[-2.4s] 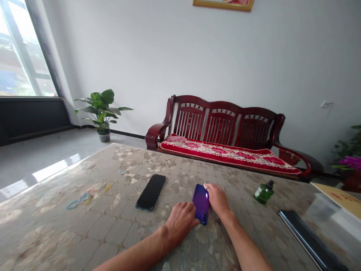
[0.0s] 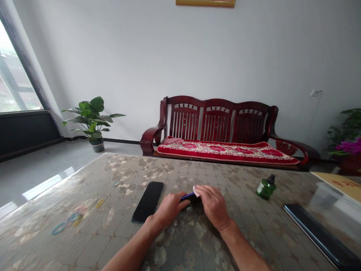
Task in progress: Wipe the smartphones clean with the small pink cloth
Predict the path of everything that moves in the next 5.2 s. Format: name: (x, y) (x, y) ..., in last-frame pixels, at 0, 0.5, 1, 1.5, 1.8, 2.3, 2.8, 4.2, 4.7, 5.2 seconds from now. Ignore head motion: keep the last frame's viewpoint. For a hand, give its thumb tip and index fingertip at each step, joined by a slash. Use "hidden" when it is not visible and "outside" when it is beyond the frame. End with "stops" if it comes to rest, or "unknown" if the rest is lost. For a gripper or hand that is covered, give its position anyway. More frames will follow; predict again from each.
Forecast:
purple-blue smartphone: (189, 199) (190, 198) (194, 196) (196, 195) (196, 193) (200, 189) (200, 190) (192, 191) (194, 195) (191, 203)
small pink cloth: (196, 190) (196, 190) (212, 188) (211, 191) (208, 183) (212, 180) (209, 179) (203, 190) (206, 193) (198, 194)
left hand: (188, 201)/(187, 202) (187, 199)/(185, 202) (186, 198)/(185, 198) (193, 196)/(193, 195) (198, 191)/(197, 193) (198, 186)/(200, 186) (197, 185)/(197, 185) (186, 184)/(187, 183) (183, 195)/(182, 193) (183, 200)/(185, 200)
right hand: (201, 194)/(194, 189) (201, 193)/(194, 187) (213, 190)/(210, 188) (211, 191)/(207, 188) (210, 187)/(206, 182) (215, 185)/(210, 178) (213, 182)/(206, 176) (200, 193)/(197, 188) (206, 193)/(199, 191) (201, 194)/(196, 197)

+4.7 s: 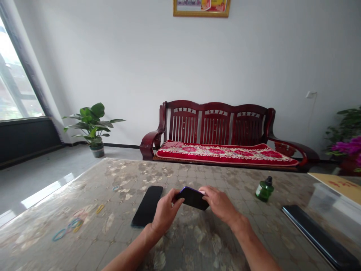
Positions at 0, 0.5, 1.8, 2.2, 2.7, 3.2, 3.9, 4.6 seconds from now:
purple-blue smartphone: (192, 198) (190, 206) (190, 203) (188, 205) (191, 203) (190, 204) (191, 207) (193, 206)
small pink cloth: (204, 196) (196, 197) (199, 196) (190, 198) (207, 190) (199, 194) (206, 190) (203, 192)
left hand: (182, 198)/(181, 196) (182, 203)/(184, 203) (181, 203)/(183, 202) (182, 204)/(183, 201) (181, 203)/(182, 201) (181, 204)/(182, 201) (186, 215)/(189, 211) (191, 227)/(200, 221)
right hand: (205, 195)/(198, 194) (199, 197)/(194, 200) (203, 198)/(196, 193) (195, 201)/(187, 194) (209, 193)/(206, 188) (205, 197)/(198, 190) (209, 196)/(204, 188) (205, 192)/(201, 190)

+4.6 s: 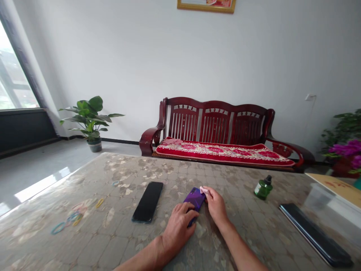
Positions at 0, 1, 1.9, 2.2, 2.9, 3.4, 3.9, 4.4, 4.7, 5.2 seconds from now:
purple-blue smartphone: (193, 202) (199, 211) stops
small pink cloth: (203, 190) (199, 196) (196, 196) (196, 190) (191, 196) (191, 197) (198, 193) (195, 196) (193, 207) (194, 204)
left hand: (191, 224)/(200, 218) (201, 241)/(205, 218) (194, 232)/(201, 221) (195, 232)/(201, 222) (195, 230)/(200, 222) (196, 229)/(199, 224) (195, 228)/(199, 224) (195, 228)/(198, 225) (196, 226)/(195, 229) (195, 224)/(195, 230)
right hand: (205, 189)/(201, 188) (203, 199)/(197, 197) (201, 197)/(195, 197) (200, 193)/(195, 192) (195, 199)/(189, 197) (196, 200)/(189, 200) (201, 196)/(196, 196) (199, 199)/(194, 201) (198, 208)/(193, 212) (198, 205)/(194, 210)

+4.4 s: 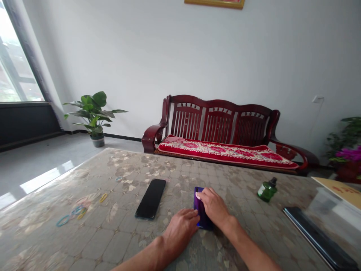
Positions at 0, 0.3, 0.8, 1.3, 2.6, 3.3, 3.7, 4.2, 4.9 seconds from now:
purple-blue smartphone: (202, 209) (200, 206) (200, 209) (202, 208) (203, 204) (202, 200) (200, 201) stops
small pink cloth: (198, 195) (196, 206) (197, 203) (200, 196) (195, 225) (217, 199) (205, 205) (202, 206) (206, 193)
left hand: (198, 227)/(201, 224) (199, 224)/(198, 228) (198, 223)/(198, 228) (197, 225)/(198, 229) (194, 195)/(206, 194) (192, 213)/(192, 195) (193, 213)/(192, 199) (192, 217)/(191, 202) (193, 218)/(191, 199)
right hand: (202, 198)/(197, 200) (201, 207)/(196, 211) (201, 204)/(197, 209) (200, 200)/(199, 199) (198, 226)/(194, 227) (220, 201)/(214, 199) (212, 208)/(203, 205) (209, 208)/(199, 204) (207, 196)/(202, 194)

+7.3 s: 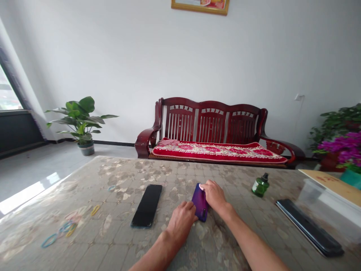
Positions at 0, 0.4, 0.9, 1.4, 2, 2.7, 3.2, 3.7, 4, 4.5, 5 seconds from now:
small pink cloth: (201, 187) (198, 198) (196, 201) (197, 196) (196, 202) (201, 194) (203, 182) (198, 180) (200, 181) (198, 180) (202, 177)
left hand: (197, 217)/(196, 218) (198, 218)/(197, 219) (198, 217)/(197, 220) (197, 219)/(197, 223) (198, 217)/(197, 219) (193, 212)/(197, 214) (205, 222)/(197, 197) (202, 218)/(198, 197) (196, 222)/(196, 196) (192, 222)/(191, 195) (190, 214)/(188, 197)
right hand: (205, 188)/(199, 189) (203, 196)/(197, 200) (201, 200)/(195, 204) (202, 196)/(197, 199) (201, 201)/(197, 206) (205, 196)/(199, 198) (205, 181)/(203, 183) (201, 179)/(199, 181) (199, 182)/(202, 183) (200, 178)/(200, 181) (205, 177)/(202, 179)

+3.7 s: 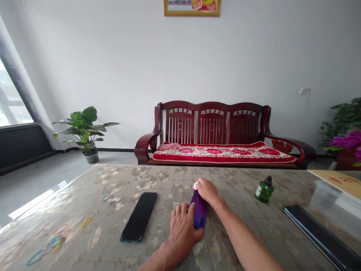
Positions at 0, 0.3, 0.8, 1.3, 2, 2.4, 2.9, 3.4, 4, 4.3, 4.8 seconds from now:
purple-blue smartphone: (199, 208) (197, 212) (194, 209) (192, 206) (191, 209) (193, 209) stops
small pink cloth: (196, 186) (198, 187) (195, 185) (200, 182) (193, 203) (201, 199) (196, 205) (196, 206) (203, 202) stops
left hand: (199, 229)/(195, 205) (192, 234)/(192, 203) (187, 234)/(187, 202) (186, 224)/(185, 205) (186, 213)/(188, 211) stops
right hand: (198, 184)/(197, 186) (197, 187)/(200, 188) (197, 184)/(198, 187) (203, 182)/(200, 185) (197, 203)/(192, 199) (210, 202)/(200, 197) (205, 207)/(194, 201) (205, 208)/(194, 202) (211, 206)/(200, 197) stops

